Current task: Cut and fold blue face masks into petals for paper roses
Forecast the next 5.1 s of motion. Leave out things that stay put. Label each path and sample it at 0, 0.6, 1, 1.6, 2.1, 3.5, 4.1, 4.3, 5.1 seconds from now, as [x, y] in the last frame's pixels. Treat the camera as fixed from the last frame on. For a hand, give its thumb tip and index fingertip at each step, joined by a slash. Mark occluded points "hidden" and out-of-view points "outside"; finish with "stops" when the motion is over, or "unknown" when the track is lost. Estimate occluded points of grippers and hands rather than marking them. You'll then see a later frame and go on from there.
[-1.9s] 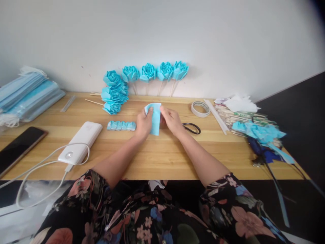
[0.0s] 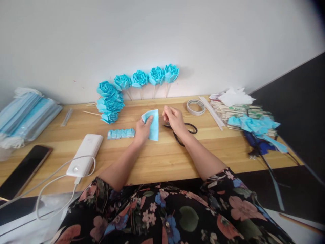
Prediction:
blue face mask piece: [153, 123] [151, 121] [150, 120] [147, 119] [143, 117] [139, 105] [138, 108] [139, 109] [143, 110]
black-handled scissors: [181, 129] [181, 129] [181, 129] [181, 129] [181, 129] [175, 123] [170, 136] [169, 137] [167, 137]
left hand: [152, 116]/[151, 120] [148, 114]/[148, 118] [147, 113]/[146, 119] [146, 112]/[146, 116] [141, 109]/[142, 113] [136, 97]/[138, 100] [134, 101]/[136, 103] [134, 102]/[135, 104] [137, 103]/[140, 105]
right hand: [164, 106]/[163, 116] [160, 109]/[160, 121] [155, 114]/[159, 123] [149, 120]/[162, 126] [147, 122]/[155, 132] [178, 111]/[161, 118] [169, 129]/[157, 138] [167, 130]/[158, 139] [165, 130]/[155, 138]

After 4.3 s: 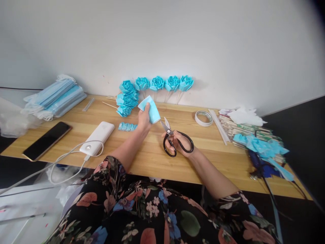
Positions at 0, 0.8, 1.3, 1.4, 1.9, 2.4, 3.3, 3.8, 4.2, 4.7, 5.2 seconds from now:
blue face mask piece: [151, 108] [154, 111] [156, 111] [156, 112] [156, 111] [155, 111] [154, 110] [154, 110] [156, 111] stops
black-handled scissors: [174, 138] [172, 137] [173, 135] [173, 136] [173, 136] [172, 136] [170, 137] [170, 136] [170, 133] stops
left hand: [148, 102]/[149, 104] [151, 104]/[153, 106] [153, 104]/[154, 107] [153, 104]/[154, 107] [152, 105]/[154, 107] [151, 104]/[153, 106] [152, 102]/[153, 106] [151, 102]/[152, 105] [155, 103]/[155, 107] stops
right hand: [173, 130]/[163, 138] [172, 130]/[161, 137] [173, 128]/[163, 134] [174, 128]/[163, 134] [174, 127]/[164, 135] [174, 127]/[164, 135] [178, 127]/[159, 135] [173, 127]/[165, 139] [173, 123]/[169, 138] [174, 119]/[166, 137] [176, 120]/[168, 140]

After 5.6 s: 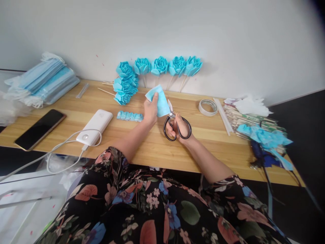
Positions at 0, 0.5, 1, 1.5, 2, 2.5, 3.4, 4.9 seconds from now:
left hand: [157, 91]/[158, 96] [156, 91]/[157, 96] [158, 89]/[157, 95] [162, 92]/[162, 96] [161, 91]/[161, 97] [161, 92]/[161, 97] [159, 91]/[160, 96] [164, 93]/[163, 97]
right hand: [178, 111]/[168, 123] [177, 112]/[166, 121] [184, 110]/[164, 120] [184, 109]/[171, 124] [184, 109]/[169, 123] [184, 109]/[169, 122] [179, 110]/[166, 113] [185, 105]/[172, 122]

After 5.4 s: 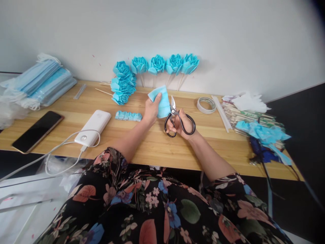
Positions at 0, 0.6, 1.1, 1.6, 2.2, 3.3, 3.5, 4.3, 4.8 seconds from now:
right hand: [181, 102]/[170, 118] [182, 106]/[173, 126] [179, 105]/[172, 122] [178, 109]/[168, 115] [185, 107]/[169, 120] [186, 103]/[173, 119] [185, 103]/[173, 121] [180, 105]/[170, 117] [178, 107]/[168, 112]

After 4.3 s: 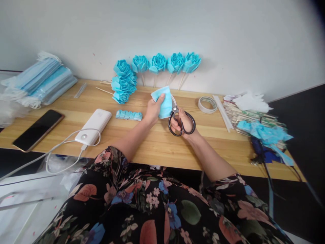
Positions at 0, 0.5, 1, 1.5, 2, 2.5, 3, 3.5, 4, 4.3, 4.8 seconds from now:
left hand: [166, 92]/[165, 97] [164, 92]/[164, 97] [166, 92]/[165, 97] [167, 93]/[165, 98] [168, 93]/[166, 99] [170, 95]/[167, 103] [171, 95]/[168, 102] [171, 95]/[168, 101] [167, 94]/[166, 100] [168, 94]/[167, 100] [171, 96]/[169, 103]
right hand: [181, 105]/[172, 116] [180, 107]/[169, 112] [185, 104]/[168, 114] [185, 103]/[169, 113] [185, 104]/[169, 110] [185, 102]/[173, 114] [185, 104]/[173, 110] [185, 104]/[173, 111] [190, 103]/[167, 109] [190, 103]/[167, 110] [187, 104]/[172, 105]

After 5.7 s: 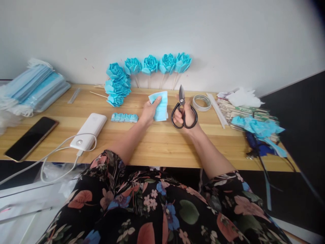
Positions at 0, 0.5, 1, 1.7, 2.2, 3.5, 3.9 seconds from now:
blue face mask piece: [160, 106] [158, 104] [166, 112] [173, 103] stops
black-handled scissors: [183, 109] [204, 120] [212, 129] stops
left hand: [163, 95]/[162, 101] [160, 93]/[158, 100] [172, 104]/[168, 107] [165, 101]/[161, 106] [162, 98]/[161, 103] stops
right hand: [190, 95]/[175, 100] [193, 117]/[191, 111] [188, 117]/[187, 106] [187, 95]/[186, 101] stops

